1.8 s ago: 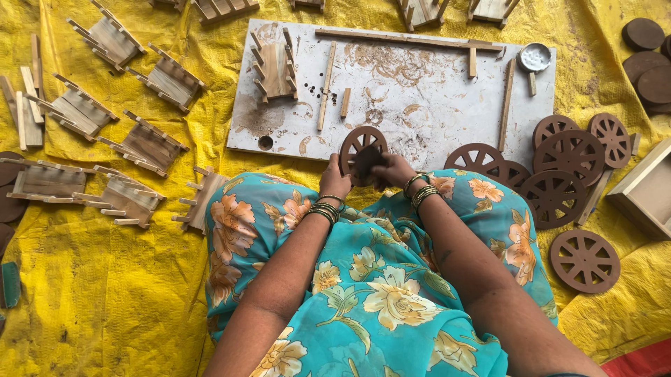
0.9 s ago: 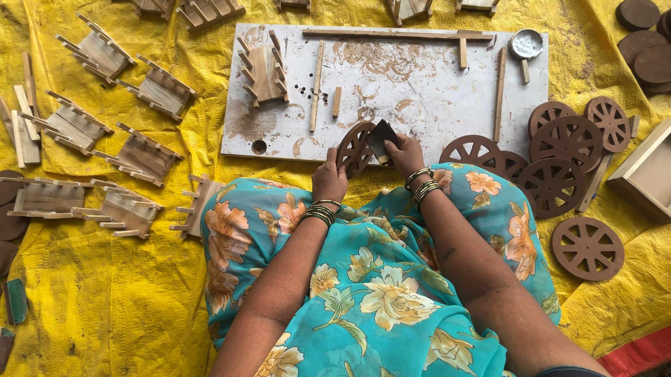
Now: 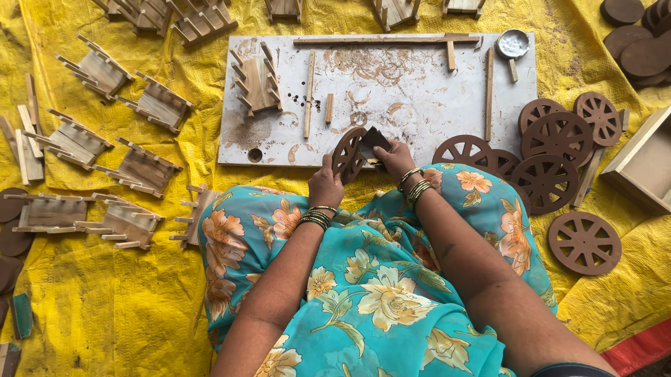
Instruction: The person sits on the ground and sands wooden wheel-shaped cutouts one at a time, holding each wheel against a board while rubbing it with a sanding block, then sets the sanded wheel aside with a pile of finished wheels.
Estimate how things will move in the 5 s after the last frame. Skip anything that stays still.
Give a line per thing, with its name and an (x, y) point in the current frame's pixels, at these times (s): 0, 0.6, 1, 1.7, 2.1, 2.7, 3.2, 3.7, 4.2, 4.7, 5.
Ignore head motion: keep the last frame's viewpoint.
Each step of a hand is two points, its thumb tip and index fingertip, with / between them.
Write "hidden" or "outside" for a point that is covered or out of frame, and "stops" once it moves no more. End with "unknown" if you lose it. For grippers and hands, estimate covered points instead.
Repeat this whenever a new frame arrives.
brown spoked wooden wheel: (350, 155) (350, 155) (349, 156) (350, 156) (348, 138) (339, 145) (344, 154) (351, 156) stops
dark piece of sandpaper: (374, 143) (371, 144) (373, 145) (383, 147) (395, 134) (383, 133) (369, 145) (370, 149) (371, 147) (369, 150) (380, 144)
left hand: (339, 176)/(332, 157) (339, 176)/(332, 156) (337, 176)/(330, 156) (337, 175)/(330, 159) (330, 165)/(331, 154) (328, 157)/(320, 147) (334, 164)/(325, 152) (341, 170)/(335, 158) (339, 171)/(334, 158) (336, 171)/(331, 158) (338, 163)/(331, 152)
right hand: (367, 146)/(368, 144) (373, 142)/(380, 136) (369, 142)/(375, 140) (386, 146)/(381, 123) (381, 143)/(398, 117) (383, 137)/(390, 118) (369, 146)/(372, 142) (372, 147)/(373, 144) (370, 146)/(375, 145) (370, 148)/(375, 145) (384, 142)/(391, 138)

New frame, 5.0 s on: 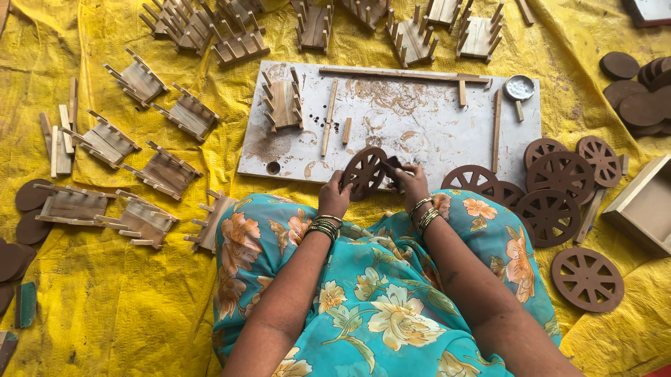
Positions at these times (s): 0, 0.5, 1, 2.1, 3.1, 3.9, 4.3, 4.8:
brown spoked wooden wheel: (364, 174) (364, 173) (377, 161) (369, 176) (362, 184) stops
dark piece of sandpaper: (392, 168) (402, 171) hidden (399, 176) (382, 178) (385, 180) (382, 179) (407, 172)
left hand: (351, 182)/(345, 171) (345, 176)/(344, 163) (360, 184)/(359, 168) (355, 189)/(348, 170) (346, 197)/(343, 178) stops
right hand: (396, 165)/(403, 163) (406, 166)/(392, 170) (401, 166)/(394, 169) (390, 186)/(401, 153) (386, 178)/(387, 177) (385, 182)/(388, 177) (387, 177)/(394, 170) (400, 177)/(410, 165)

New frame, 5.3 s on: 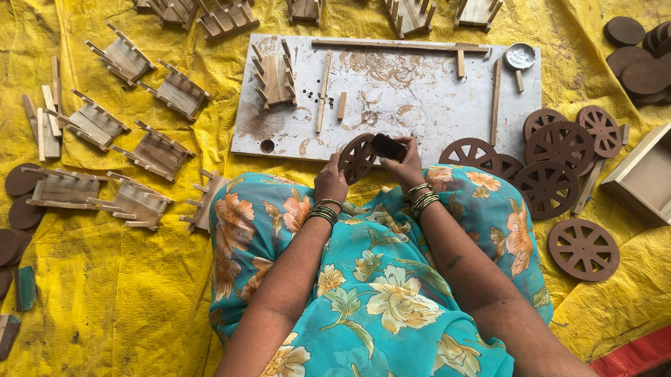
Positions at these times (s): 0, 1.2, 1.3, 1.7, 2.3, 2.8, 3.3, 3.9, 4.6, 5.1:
brown spoked wooden wheel: (358, 158) (364, 174) (362, 170) (353, 158) (358, 155) (356, 159) (357, 160) (356, 161) (354, 158) (354, 149)
dark piece of sandpaper: (388, 147) (380, 162) (380, 157) (386, 150) (384, 151) (377, 154) (380, 154) (376, 156) (389, 141) (394, 139)
right hand: (381, 158)/(395, 136) (377, 158)/(385, 155) (380, 154)/(387, 153) (387, 151)/(395, 139) (386, 150)/(392, 146) (381, 153)/(387, 153) (381, 152)/(391, 150) (380, 155)/(388, 150) (389, 143)/(396, 143) (397, 138)/(401, 136)

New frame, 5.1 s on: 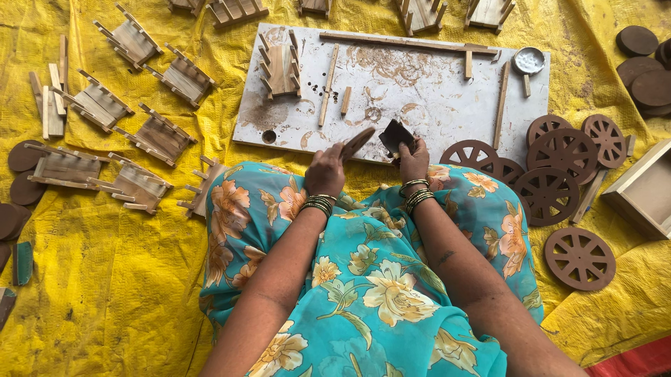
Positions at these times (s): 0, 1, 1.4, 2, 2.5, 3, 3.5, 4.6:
brown spoked wooden wheel: (355, 145) (119, 138) (10, 203) (157, 66) (331, 42) (360, 131) (366, 117) (374, 123)
dark piece of sandpaper: (396, 137) (506, 114) (607, 97) outside (372, 103) (404, 118) (401, 123) (348, 112)
left hand: (339, 157)/(340, 144) (119, 182)/(106, 166) (2, 259)/outside (96, 118)/(100, 89) (319, 78)/(309, 72) (345, 142)/(338, 128) stops
right hand: (400, 136)/(403, 134) (510, 141)/(497, 148) (659, 139)/(627, 149) outside/(528, 4) (387, 109)/(386, 109) (402, 132)/(404, 128) (418, 117)/(418, 115) (363, 234)/(362, 220)

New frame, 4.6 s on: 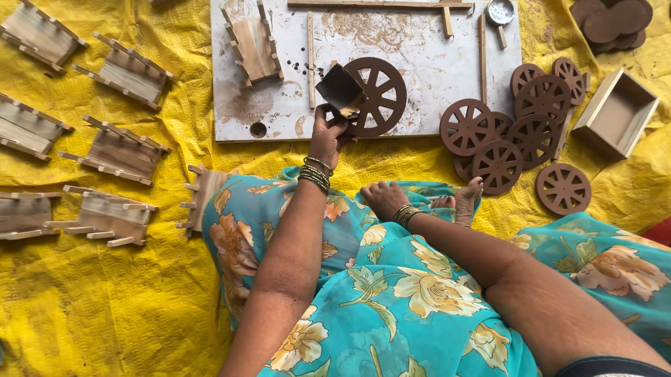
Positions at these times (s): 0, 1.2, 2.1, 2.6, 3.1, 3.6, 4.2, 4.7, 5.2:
brown spoked wooden wheel: (370, 97) (364, 108) (388, 108) (389, 118) (382, 117) (363, 129) (361, 134) (378, 128) (367, 121)
dark piece of sandpaper: (341, 89) (349, 95) (382, 113) (406, 100) (425, 100) (426, 99) (429, 107) (375, 130) (372, 136)
left hand: (345, 120)/(337, 107) (349, 123)/(348, 112) (379, 132)/(368, 116) (385, 142)/(377, 119) (375, 142)/(362, 120) (359, 144)/(348, 127) (358, 148)/(348, 134) (371, 148)/(366, 134) (365, 145)/(361, 131)
right hand: (369, 210)/(364, 196) (370, 120)/(373, 90) (384, 136)/(385, 109) (404, 129)/(403, 104) (432, 118)/(422, 98) (442, 103)/(440, 84) (426, 112)/(423, 96) (374, 156)/(369, 129) (386, 144)/(385, 124)

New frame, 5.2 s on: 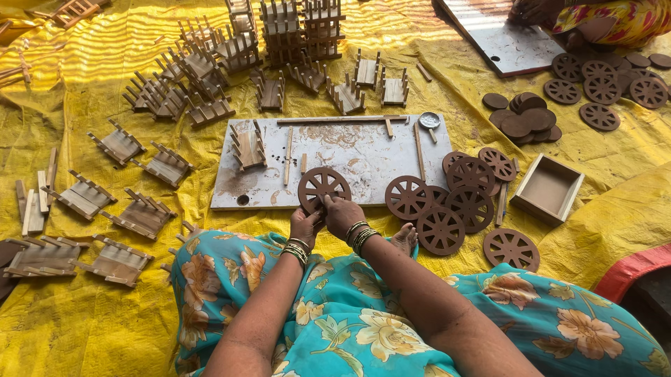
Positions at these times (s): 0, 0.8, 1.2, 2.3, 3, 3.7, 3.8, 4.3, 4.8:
brown spoked wooden wheel: (324, 192) (327, 193) (328, 193) (330, 191) (319, 191) (327, 185) (319, 191) (337, 188) (343, 205)
dark piece of sandpaper: (325, 201) (335, 188) (329, 188) (356, 178) (369, 175) (338, 191) (327, 195) (364, 181) (347, 171)
left hand: (323, 210)/(321, 200) (321, 210)/(320, 200) (322, 211)/(322, 200) (325, 211)/(321, 195) (310, 200)/(321, 184) (322, 194)/(319, 187) (316, 202)/(314, 194) (328, 204)/(326, 192) (337, 205)/(339, 197)
right hand: (336, 207)/(336, 193) (337, 186)/(337, 181) (327, 205)/(321, 185) (353, 197)/(345, 176) (375, 180)/(370, 169) (341, 196)/(342, 180) (334, 201)/(332, 192) (357, 189)/(377, 162) (349, 182)/(350, 161)

